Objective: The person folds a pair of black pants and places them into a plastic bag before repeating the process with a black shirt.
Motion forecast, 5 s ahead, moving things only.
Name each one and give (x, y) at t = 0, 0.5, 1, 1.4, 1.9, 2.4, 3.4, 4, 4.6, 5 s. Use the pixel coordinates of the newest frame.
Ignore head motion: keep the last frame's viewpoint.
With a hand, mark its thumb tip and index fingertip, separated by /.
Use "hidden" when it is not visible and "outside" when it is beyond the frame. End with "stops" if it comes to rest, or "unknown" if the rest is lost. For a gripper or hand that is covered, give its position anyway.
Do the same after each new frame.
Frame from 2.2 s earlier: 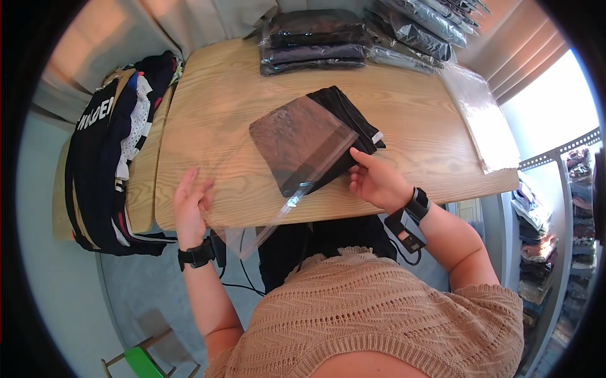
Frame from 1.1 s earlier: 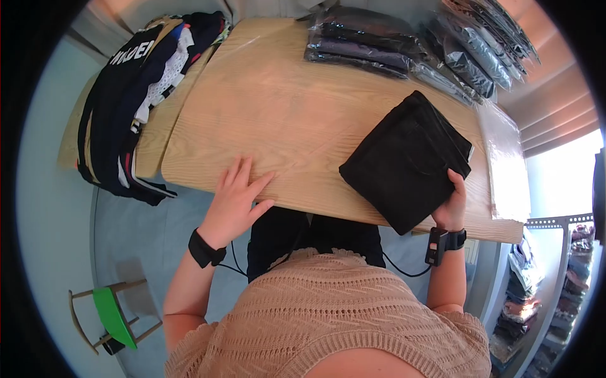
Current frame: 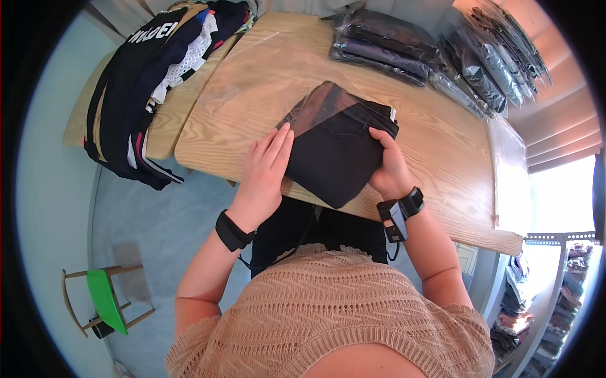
folded black jeans: (336, 142) (306, 136) (270, 117) (241, 81) (245, 76) (245, 76) (378, 125) (390, 126) (402, 146) (399, 135)
clear plastic bag: (270, 94) (271, 107) (261, 107) (243, 112) (250, 109) (255, 117) (364, 169) (377, 172) (440, 97) (420, 114)
left hand: (271, 173)/(291, 134) (325, 229)/(335, 207) (322, 200)/(308, 167) (315, 222)/(303, 186) (299, 229)/(299, 199) (189, 117)/(202, 130) (311, 137)/(310, 147) (299, 141)/(314, 137) (334, 6)/(344, 21) (313, 100)/(323, 117)
right hand: (370, 130)/(356, 128) (345, 131)/(329, 126) (302, 117)/(285, 115) (263, 77)/(252, 75) (268, 104)/(261, 106) (318, 74)/(323, 88) (432, 202)/(421, 206) (442, 188)/(437, 178) (516, 125)/(500, 127) (474, 169)/(460, 174)

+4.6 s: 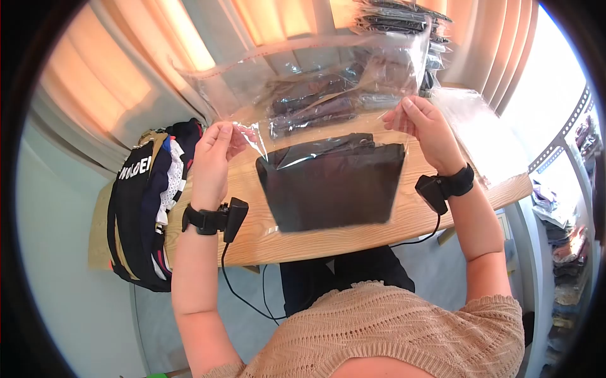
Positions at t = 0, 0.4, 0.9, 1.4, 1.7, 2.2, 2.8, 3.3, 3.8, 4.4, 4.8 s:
folded black jeans: (331, 185) (336, 175) (340, 199) (338, 198) (338, 198) (338, 198) (338, 198) (338, 198) (338, 198) (338, 197) (346, 187)
clear plastic bag: (324, 137) (333, 153) (342, 194) (344, 198) (339, 198) (337, 189) (334, 194) (335, 194) (340, 197) (337, 195) (345, 184)
left hand: (226, 125)/(239, 130) (256, 188)/(269, 195) (277, 219)/(288, 231) (280, 220)/(288, 229) (281, 221)/(288, 229) (329, 223)/(333, 193) (329, 224)/(328, 192) (329, 221)/(328, 193) (316, 217)/(324, 195) (312, 241)/(317, 210) (296, 203)/(300, 185)
right hand: (407, 100)/(395, 114) (409, 161)/(401, 173) (409, 203)/(400, 210) (406, 198)/(404, 201) (381, 210)/(380, 195) (344, 216)/(344, 195) (347, 213)/(343, 193) (351, 212)/(347, 191) (408, 188)/(407, 174) (389, 214)/(387, 195) (401, 197)/(393, 160)

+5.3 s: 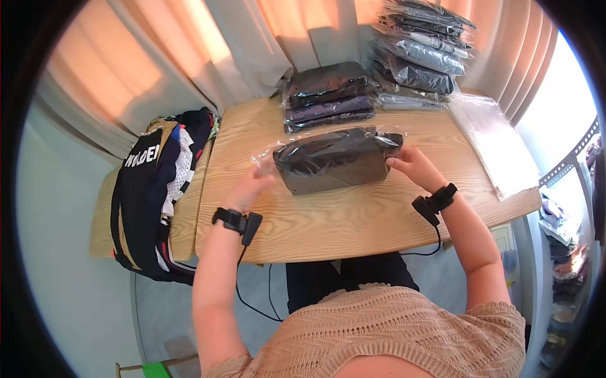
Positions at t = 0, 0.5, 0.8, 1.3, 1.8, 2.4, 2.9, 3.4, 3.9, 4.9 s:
folded black jeans: (336, 161) (337, 158) (345, 204) (346, 204) (346, 205) (344, 204) (347, 204) (351, 189) (353, 186) (334, 74)
clear plastic bag: (334, 159) (333, 158) (342, 204) (342, 204) (342, 205) (340, 206) (344, 206) (348, 191) (350, 188) (331, 75)
left hand: (273, 172)/(278, 161) (290, 173)/(292, 173) (276, 192)/(275, 201) (276, 179)/(281, 187) (267, 177)/(268, 191) (280, 206)/(278, 221) (297, 230)/(290, 233) (291, 213)/(291, 216) (263, 222)/(270, 226) (277, 236)/(276, 232)
right hand: (389, 162)/(384, 158) (390, 168)/(386, 162) (392, 194)/(393, 197) (392, 197)/(396, 201) (392, 199)/(395, 203) (392, 198)/(393, 201) (400, 209)/(393, 199) (388, 217)/(374, 218) (381, 190)/(373, 194) (346, 72)/(343, 79)

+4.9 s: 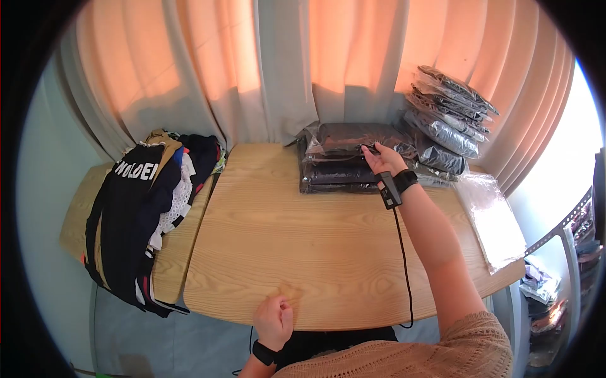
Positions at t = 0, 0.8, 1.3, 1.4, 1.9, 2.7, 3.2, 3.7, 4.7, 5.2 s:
black pants with white lettering: (121, 203) (121, 203) (121, 203) (121, 203) (118, 208) (113, 220) (258, 285) (262, 283) (319, 309) (332, 332)
left hand: (290, 306)/(287, 301) (281, 300)/(284, 301) (146, 232)/(139, 226) (133, 232)/(125, 225) (116, 231)/(117, 235) (169, 207)/(171, 198) (213, 259)/(207, 242) (201, 247)/(199, 243) (241, 286)/(242, 268) (222, 307)/(223, 277)
right hand: (375, 142)/(370, 147) (351, 229)/(343, 229) (356, 224)/(346, 224) (356, 223)/(347, 223) (356, 223)/(347, 226) (353, 227)/(343, 229) (323, 272)/(312, 264) (325, 283)/(313, 263) (406, 255)/(394, 245) (443, 279)/(412, 266)

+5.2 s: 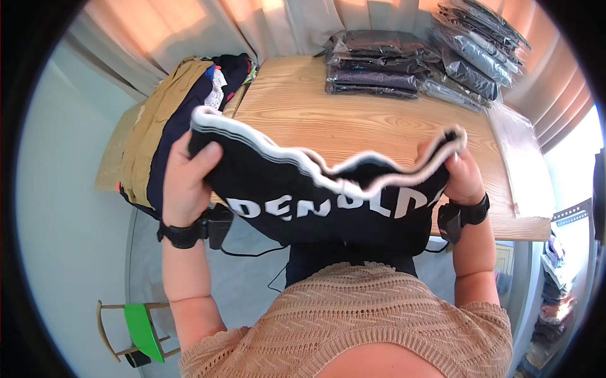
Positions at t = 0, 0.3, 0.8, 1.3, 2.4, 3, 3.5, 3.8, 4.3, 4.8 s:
black pants with white lettering: (331, 210) (242, 198) (147, 232) (171, 287) (199, 229) (178, 267) (198, 235) (197, 229) (206, 219) (196, 205)
left hand: (214, 143)/(221, 121) (95, 170)/(103, 151) (66, 239)/(67, 224) (132, 227)/(136, 209) (172, 212)/(165, 206) (162, 216)/(162, 208) (158, 211)/(155, 189) (177, 222)/(170, 195) (191, 212)/(180, 196) (183, 189)/(169, 150)
right hand: (448, 153)/(417, 140) (303, 70)/(283, 80) (178, 111)/(171, 111) (156, 196)/(145, 191) (209, 170)/(205, 166) (177, 191)/(169, 190) (191, 180)/(181, 175) (195, 171)/(188, 164) (203, 163)/(196, 153) (190, 160)/(188, 151)

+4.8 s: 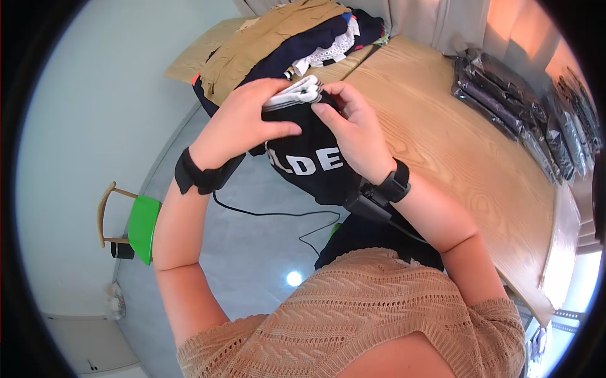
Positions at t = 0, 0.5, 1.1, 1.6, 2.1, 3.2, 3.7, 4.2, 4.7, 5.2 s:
black pants with white lettering: (312, 161) (321, 139) (444, 110) (464, 167) (473, 172) (472, 171) (473, 169) (468, 171) (463, 168) (462, 170)
left hand: (293, 134)/(291, 85) (266, 76)/(265, 52) unknown
right hand: (316, 107)/(316, 97) (361, 181)/(369, 148) (483, 216)/(484, 204) (534, 226)/(536, 225) (544, 221)/(540, 226) (470, 214)/(473, 197) (482, 204)/(484, 196) (486, 194)/(488, 198) (486, 201)/(488, 204) (486, 200)/(492, 190)

